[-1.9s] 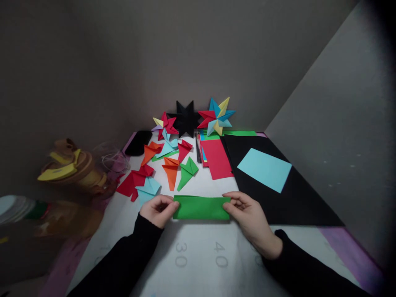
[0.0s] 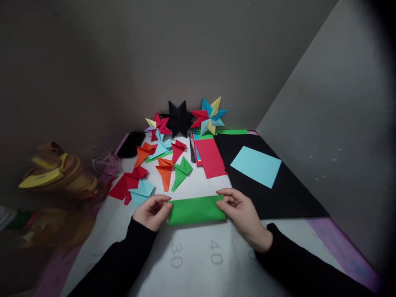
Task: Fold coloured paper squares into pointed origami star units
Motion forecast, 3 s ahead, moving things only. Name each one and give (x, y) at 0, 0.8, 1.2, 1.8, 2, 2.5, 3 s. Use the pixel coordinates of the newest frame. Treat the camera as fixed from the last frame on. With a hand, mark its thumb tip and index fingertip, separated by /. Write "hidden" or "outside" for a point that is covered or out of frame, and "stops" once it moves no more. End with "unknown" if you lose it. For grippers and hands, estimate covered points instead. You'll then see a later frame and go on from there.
green paper sheet: (196, 210) (195, 217) stops
left hand: (170, 204)/(169, 200) (172, 212)/(167, 203) (169, 215)/(172, 210) (181, 215)/(185, 215) (179, 216)/(186, 213) (180, 217)/(189, 212) (182, 221)/(190, 211)
right hand: (217, 202)/(216, 194) (211, 205)/(211, 196) (211, 207)/(210, 197) (197, 235)/(192, 218) (191, 252)/(190, 223) (186, 272)/(183, 241) (185, 265)/(182, 238)

